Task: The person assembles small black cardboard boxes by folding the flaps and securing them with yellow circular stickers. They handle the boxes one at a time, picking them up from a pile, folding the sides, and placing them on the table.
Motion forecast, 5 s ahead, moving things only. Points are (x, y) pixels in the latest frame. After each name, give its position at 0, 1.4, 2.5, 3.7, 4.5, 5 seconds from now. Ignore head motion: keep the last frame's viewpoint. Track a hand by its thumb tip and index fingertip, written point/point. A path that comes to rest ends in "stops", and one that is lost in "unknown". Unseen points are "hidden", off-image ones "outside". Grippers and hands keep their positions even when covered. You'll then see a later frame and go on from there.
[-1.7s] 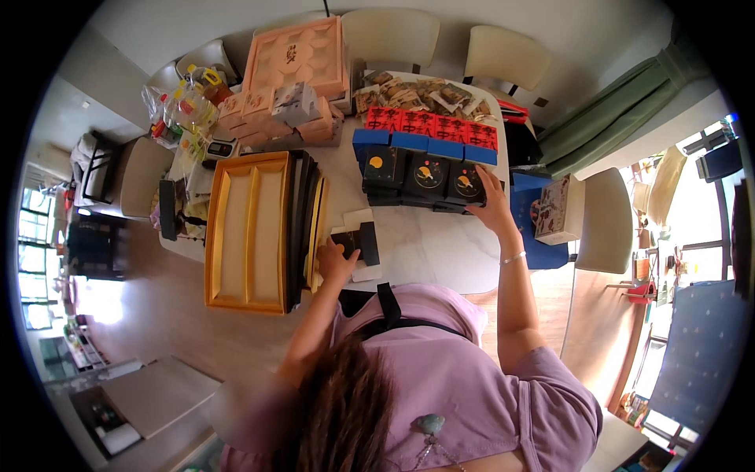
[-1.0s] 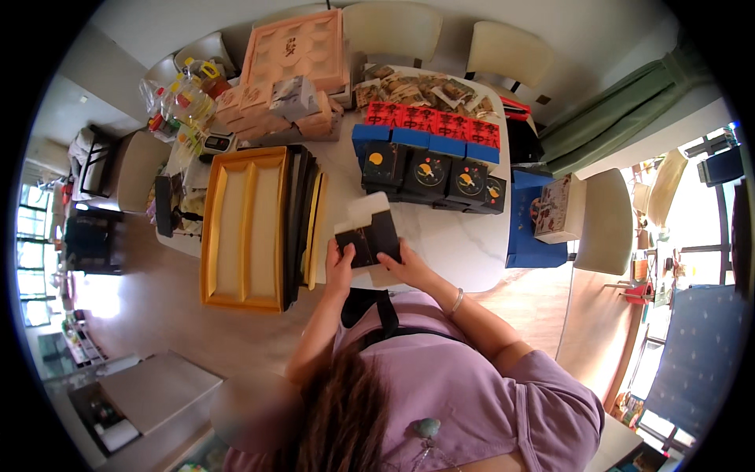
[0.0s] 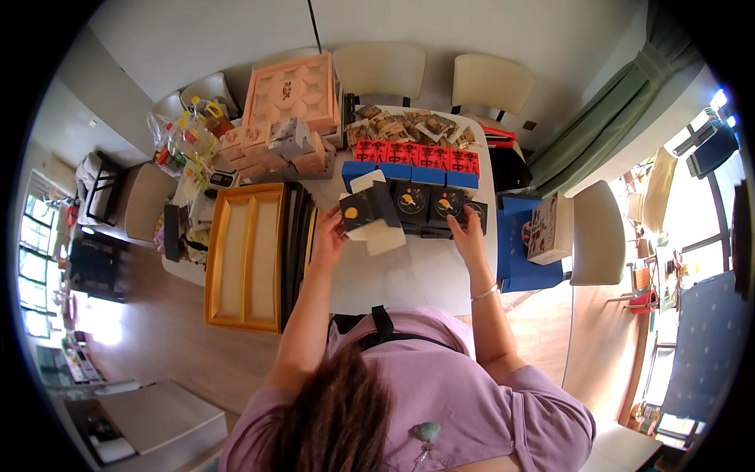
black folding box with yellow moon: (370, 210) (386, 269) (400, 289) (416, 258) (408, 262) (405, 274)
left hand: (335, 212)/(340, 206) (383, 285)/(375, 264) (394, 285)/(391, 259) (416, 283)/(406, 228) (414, 281)/(402, 222) (403, 293)/(412, 253)
right hand: (447, 217)/(463, 205) (391, 276)/(399, 252) (422, 262)/(410, 257) (443, 250)/(439, 228) (426, 264)/(427, 252) (413, 280)/(418, 265)

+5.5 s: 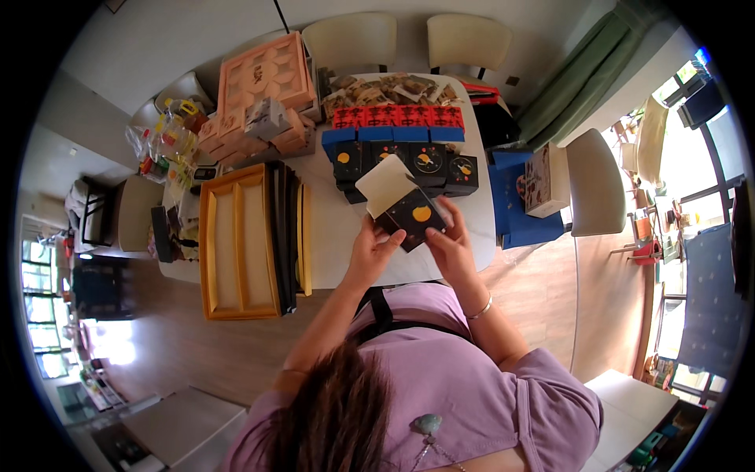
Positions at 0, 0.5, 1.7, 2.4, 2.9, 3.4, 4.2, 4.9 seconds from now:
black folding box with yellow moon: (409, 216) (407, 242) (409, 233) (414, 231) (407, 229) (406, 229) (406, 211) (474, 166)
left hand: (402, 234)/(380, 204) (385, 228)/(397, 224) (424, 254)/(396, 206) (420, 251)/(400, 207) (417, 247)/(388, 193) (418, 244)/(400, 203) (378, 198)/(415, 199) (411, 189)/(380, 153)
right hand: (430, 229)/(439, 198) (414, 253)/(412, 227) (432, 213)/(422, 208) (432, 220)/(425, 203) (423, 223)/(416, 209) (412, 234)/(415, 210) (409, 250)/(423, 200) (480, 193)/(487, 153)

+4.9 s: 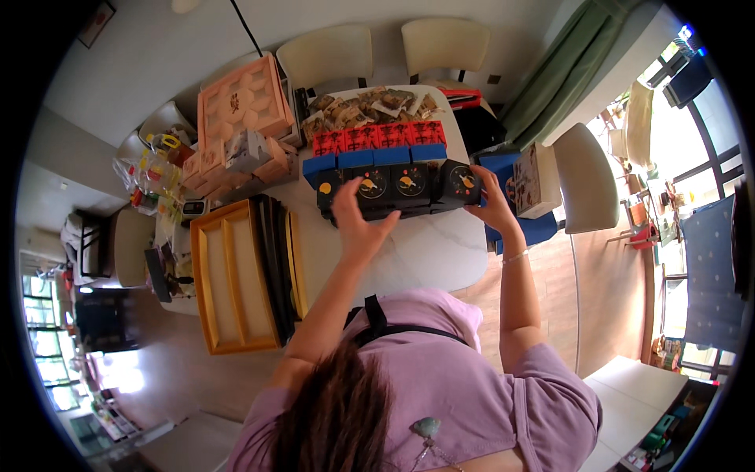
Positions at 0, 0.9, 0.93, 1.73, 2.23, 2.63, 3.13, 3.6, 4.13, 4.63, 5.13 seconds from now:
left hand: (396, 215)/(360, 180) (355, 228)/(338, 212) (361, 233)/(350, 218) (379, 242)/(378, 226) (369, 244)/(367, 228) (365, 241)/(364, 223) (366, 245)/(365, 225) (370, 246)/(369, 223) (345, 247)/(329, 228) (349, 233)/(337, 215) (350, 241)/(334, 224)
right hand: (466, 208)/(470, 167) (458, 205)/(473, 191) (457, 208)/(466, 199) (411, 235)/(405, 226) (410, 234)/(406, 228) (405, 230)/(399, 219) (408, 234)/(402, 229) (434, 226)/(431, 225) (462, 220)/(468, 204) (448, 217)/(449, 201) (451, 225)/(455, 217)

